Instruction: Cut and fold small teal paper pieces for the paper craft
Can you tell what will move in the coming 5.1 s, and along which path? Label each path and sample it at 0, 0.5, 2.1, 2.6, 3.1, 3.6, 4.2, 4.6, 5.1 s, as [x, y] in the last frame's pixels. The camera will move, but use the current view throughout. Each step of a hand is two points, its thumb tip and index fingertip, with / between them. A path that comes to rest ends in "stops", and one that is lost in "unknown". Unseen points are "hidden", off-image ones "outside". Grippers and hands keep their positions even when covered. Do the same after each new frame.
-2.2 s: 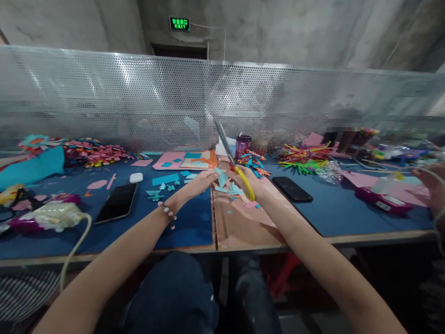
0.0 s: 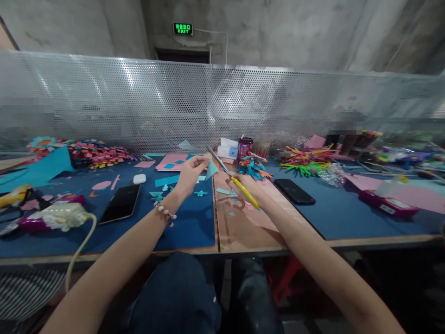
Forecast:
scissors with yellow and red handles: [232, 178] [230, 181] [233, 174] [217, 184] [220, 185] stops
small light teal paper piece: [212, 168] [211, 167] [207, 163] [199, 160] [207, 168] [211, 171] [212, 174] [212, 173] [212, 170]
left hand: [210, 162]/[210, 162] [207, 161]/[208, 161] [203, 157]/[204, 157] [196, 158]/[195, 155] [204, 167]/[203, 163] [209, 169]/[209, 168] [211, 175]/[214, 171] stops
right hand: [229, 181]/[232, 188] [228, 185]/[232, 190] [230, 177]/[233, 184] [212, 181]/[218, 180] [215, 179]/[218, 177] [212, 173]/[215, 178] [216, 172]/[218, 175] [218, 172]/[215, 168] [217, 174]/[215, 174]

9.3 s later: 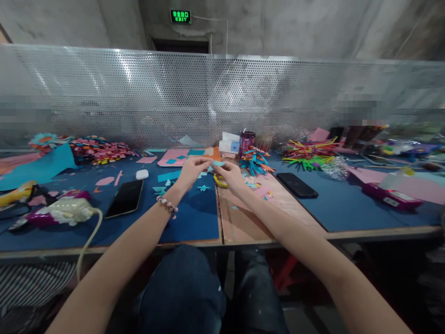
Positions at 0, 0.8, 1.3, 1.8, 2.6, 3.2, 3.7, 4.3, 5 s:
right hand: [214, 166]/[215, 168] [215, 166]/[214, 170] [217, 165]/[217, 167] [219, 163]/[217, 165] [213, 167]/[213, 173] [210, 170]/[212, 177] stops

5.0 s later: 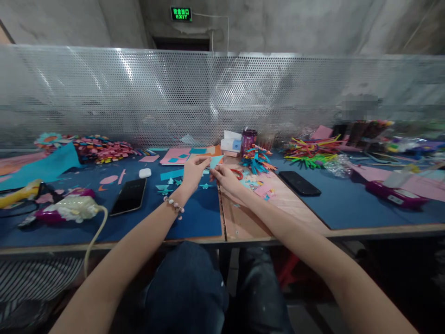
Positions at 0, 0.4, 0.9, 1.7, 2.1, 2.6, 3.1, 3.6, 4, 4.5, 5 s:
left hand: [211, 159]/[211, 158] [212, 159]/[212, 160] [213, 161]/[213, 162] [217, 166]/[217, 166] [216, 164]/[218, 165] [214, 164]/[215, 165] [217, 167]/[215, 167] [216, 170]/[215, 167] [214, 167]/[213, 165] [214, 161]/[216, 163] [217, 166]/[217, 162]
right hand: [210, 170]/[213, 175] [211, 169]/[214, 175] [215, 166]/[219, 172] [224, 156]/[220, 165] [222, 156]/[218, 163] [220, 167]/[218, 164] [219, 169]/[218, 170] [220, 169]/[218, 169] [224, 170]/[220, 156] [221, 167]/[220, 167] [220, 166]/[221, 164]

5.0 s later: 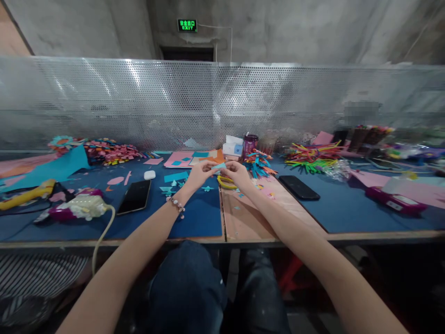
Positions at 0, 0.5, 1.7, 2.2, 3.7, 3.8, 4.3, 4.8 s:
left hand: [219, 169]/[219, 166] [219, 169]/[220, 165] [217, 169]/[219, 166] [217, 170]/[219, 166] [218, 174]/[216, 174] [218, 173]/[216, 174] [219, 172]/[217, 173] [220, 169]/[217, 169]
right hand: [222, 169]/[223, 168] [221, 168]/[226, 164] [219, 171]/[220, 172] [219, 171]/[220, 175] [220, 176]/[220, 182] stops

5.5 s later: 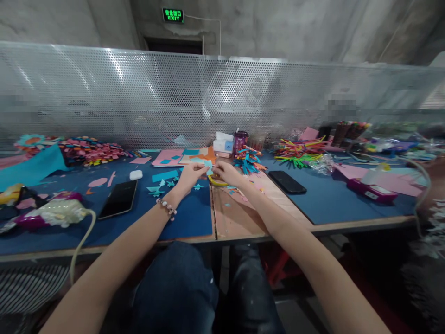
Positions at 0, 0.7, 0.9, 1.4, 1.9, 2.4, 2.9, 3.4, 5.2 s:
right hand: [213, 168]/[214, 172] [215, 167]/[209, 168] [215, 171]/[209, 164] [217, 166]/[212, 157] [213, 167]/[212, 167] stops

